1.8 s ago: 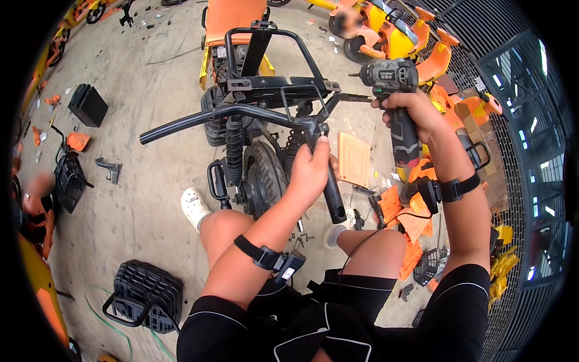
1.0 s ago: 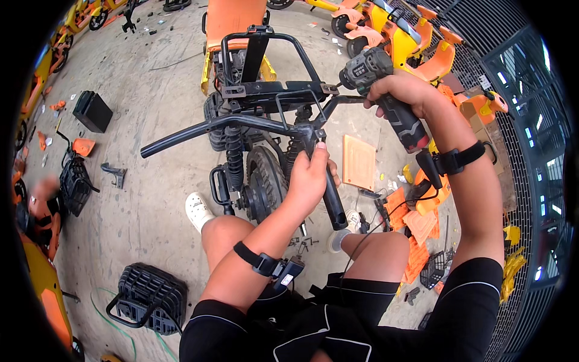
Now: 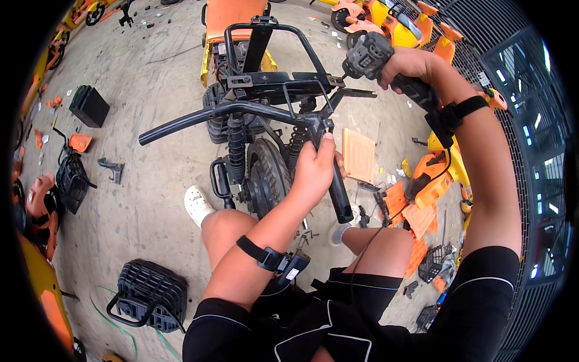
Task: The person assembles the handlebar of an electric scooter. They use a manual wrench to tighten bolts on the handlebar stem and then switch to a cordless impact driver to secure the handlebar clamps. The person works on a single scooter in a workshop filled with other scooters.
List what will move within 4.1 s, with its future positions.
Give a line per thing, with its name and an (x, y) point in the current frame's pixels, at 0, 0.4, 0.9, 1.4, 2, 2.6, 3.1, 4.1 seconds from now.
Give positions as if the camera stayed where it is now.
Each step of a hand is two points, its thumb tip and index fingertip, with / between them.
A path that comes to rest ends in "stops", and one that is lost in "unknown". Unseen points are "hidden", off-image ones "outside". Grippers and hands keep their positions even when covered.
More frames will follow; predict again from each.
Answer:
grey cordless impact driver: (385, 69) (375, 58) (425, 78) (392, 167) (390, 160) (386, 163) (382, 163) (377, 163)
black handlebar with stem: (313, 122) (311, 121) (307, 121) (305, 120) (300, 121) (301, 120) (296, 119) (290, 121)
left hand: (327, 134)/(332, 149) (326, 131)/(330, 146) (321, 132)/(327, 147) (312, 130)/(319, 146) (308, 133)/(316, 148) (308, 132)/(316, 152) (208, 100)/(212, 97) (220, 91)/(208, 81)
right hand: (386, 84)/(379, 81) (392, 77)/(377, 71) (417, 91)/(409, 69) (389, 169)/(384, 152) (386, 161)/(382, 146) (382, 163)/(378, 151) (379, 163)/(375, 153) (373, 164)/(369, 151)

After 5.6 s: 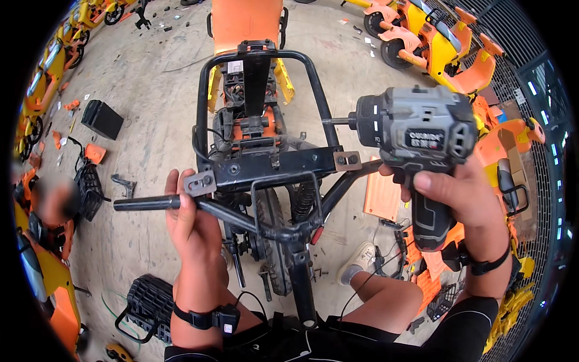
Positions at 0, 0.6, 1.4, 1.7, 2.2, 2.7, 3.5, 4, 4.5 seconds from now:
grey cordless impact driver: (423, 149) (288, 158) (276, 167) (279, 174) (277, 175) (282, 181) (444, 229) (431, 229) (427, 242)
left hand: (179, 195)/(178, 169) (190, 200)/(185, 171) (193, 193)/(184, 172) (192, 191)/(183, 173) (191, 190)/(187, 170) (191, 188)/(186, 168) (189, 186)/(183, 168) (183, 178)/(174, 160) (185, 209)/(188, 197)
right hand: (415, 178)/(400, 146) (277, 201)/(277, 158) (265, 207)/(262, 175) (265, 205)/(266, 174) (258, 211)/(261, 174) (269, 214)/(268, 177) (445, 240)/(431, 204) (433, 223)/(422, 215) (438, 230)/(429, 222)

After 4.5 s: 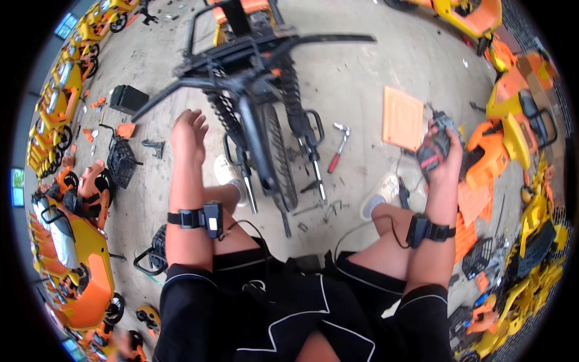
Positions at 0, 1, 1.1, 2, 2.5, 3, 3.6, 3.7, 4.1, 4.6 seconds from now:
grey cordless impact driver: (437, 143) (460, 184) (457, 180) (408, 279) (352, 278) (353, 272) (352, 274) (352, 271) (361, 248) (371, 220)
black handlebar with stem: (237, 86) (237, 86) (237, 86) (237, 86) (237, 86) (237, 86) (237, 86) (237, 86) (237, 86) (260, 75)
short dark driver bit: hidden hidden hidden (302, 269) (292, 261) (287, 260) (302, 274) (305, 274) (344, 212) (347, 168)
left hand: (186, 113)/(192, 109) (334, 184)/(329, 184) (332, 186)/(329, 187) (294, 273)/(302, 261) (282, 263)/(288, 251) (286, 265)/(286, 258) (298, 280)/(296, 279) (302, 280)/(301, 272) (270, 235)/(269, 174) (170, 91)/(178, 86)
right hand: (446, 126)/(434, 119) (470, 172)/(453, 166) (466, 169)/(450, 166) (385, 292)/(398, 262) (337, 293)/(337, 271) (338, 290)/(332, 265) (354, 286)/(328, 270) (359, 281)/(328, 267) (373, 254)/(338, 240) (389, 228)/(355, 205)

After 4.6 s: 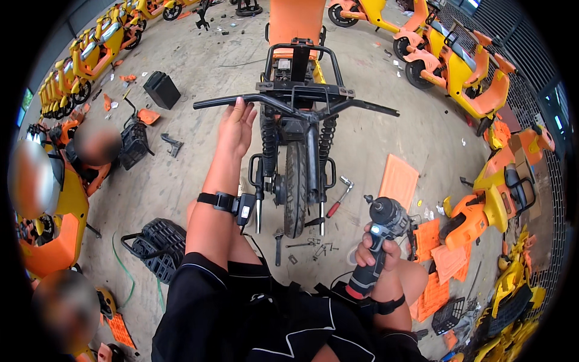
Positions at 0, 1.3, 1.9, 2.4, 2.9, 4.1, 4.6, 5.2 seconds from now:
grey cordless impact driver: (378, 237) (307, 81) (294, 73) (286, 66) (283, 66) (293, 64) (291, 67) (282, 66)
black handlebar with stem: (312, 118) (319, 123) stops
left hand: (240, 100)/(243, 99) (254, 92)/(251, 90) (255, 92)/(252, 91) (256, 91)/(253, 90) (257, 91)/(254, 90) (266, 90)/(254, 90) stops
right hand: (391, 244)/(367, 226) (301, 80)/(299, 90) (279, 78)/(288, 82) (269, 70)/(281, 73) (265, 72)/(280, 73) (279, 68)/(288, 73) (278, 71)/(288, 74) (266, 68)/(276, 73)

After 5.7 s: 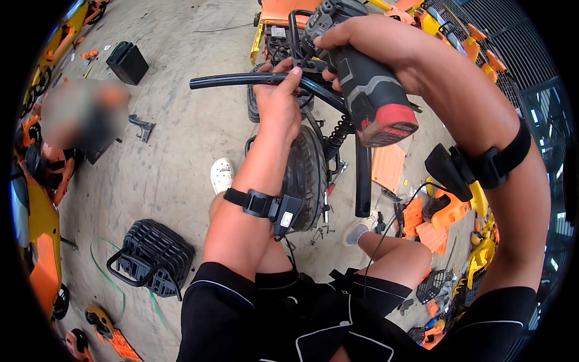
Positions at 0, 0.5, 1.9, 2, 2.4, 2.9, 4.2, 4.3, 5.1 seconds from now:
grey cordless impact driver: (355, 63) (355, 55) (358, 58) (359, 59) (360, 60) (357, 57) (347, 60) (359, 55) (448, 127)
right hand: (318, 44)/(325, 52) (333, 55)/(337, 58) (344, 63)/(346, 71) (342, 65)/(345, 72) (345, 68)/(348, 75) (344, 66)/(346, 72) (343, 78)/(346, 76) (349, 74)/(348, 71) (440, 138)/(430, 119)

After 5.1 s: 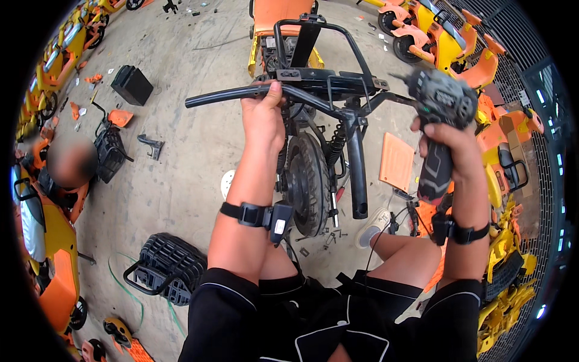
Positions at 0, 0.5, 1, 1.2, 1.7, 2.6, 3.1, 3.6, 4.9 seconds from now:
grey cordless impact driver: (440, 118) (430, 188) (421, 184) (422, 188) (420, 189) (410, 186) (427, 171) (427, 121) (425, 106)
black handlebar with stem: (352, 117) (339, 117) (346, 113) (342, 115) (341, 115) (343, 116) (340, 124) (344, 124) (351, 125)
short dark driver bit: (396, 77) (419, 153) hidden hidden hidden (398, 154) (412, 133) (397, 85) (386, 84)
left hand: (276, 83)/(267, 81) (267, 80)/(266, 79) (362, 150)/(354, 159) (359, 151)/(352, 158) (356, 152)/(349, 160) (358, 157)/(351, 162) (358, 165)/(351, 167) (359, 168)/(353, 169) (369, 172)/(362, 172)
right hand: (432, 131)/(421, 112) (426, 188)/(421, 176) (420, 177)/(416, 174) (420, 181)/(416, 178) (419, 180)/(415, 178) (405, 181)/(401, 176) (420, 169)/(416, 160) (415, 122)/(411, 117) (410, 109)/(411, 105)

